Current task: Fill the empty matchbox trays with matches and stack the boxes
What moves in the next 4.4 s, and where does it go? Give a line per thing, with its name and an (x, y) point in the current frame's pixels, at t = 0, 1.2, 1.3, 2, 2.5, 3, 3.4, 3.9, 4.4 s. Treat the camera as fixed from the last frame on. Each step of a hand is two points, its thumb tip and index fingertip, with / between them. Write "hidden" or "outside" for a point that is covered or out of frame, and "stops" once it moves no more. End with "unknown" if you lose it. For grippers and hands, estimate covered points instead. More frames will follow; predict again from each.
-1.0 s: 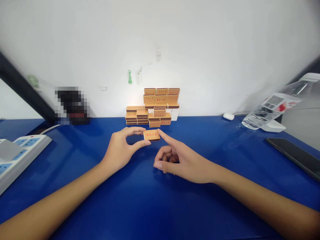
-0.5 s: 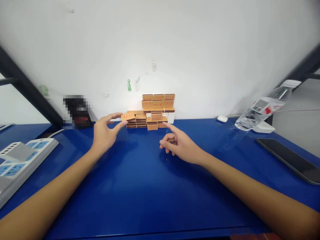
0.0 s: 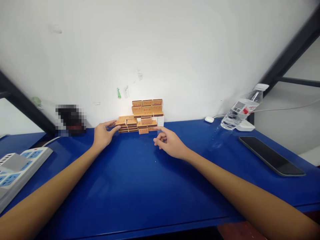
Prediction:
left hand: (120, 126)/(117, 121) (120, 132)/(118, 127) (120, 132)/(119, 127) (121, 135)/(120, 131) (122, 136)/(120, 131) (122, 138)/(121, 134) (122, 135)/(118, 126) (124, 136)/(122, 125) (125, 137)/(123, 132)
right hand: (154, 140)/(152, 131) (172, 127)/(170, 124) (171, 126)/(170, 123) (170, 129)/(169, 126) (171, 129)/(170, 127) (174, 127)/(173, 125) (175, 126)/(174, 124) (171, 132)/(171, 130) (169, 133)/(169, 133)

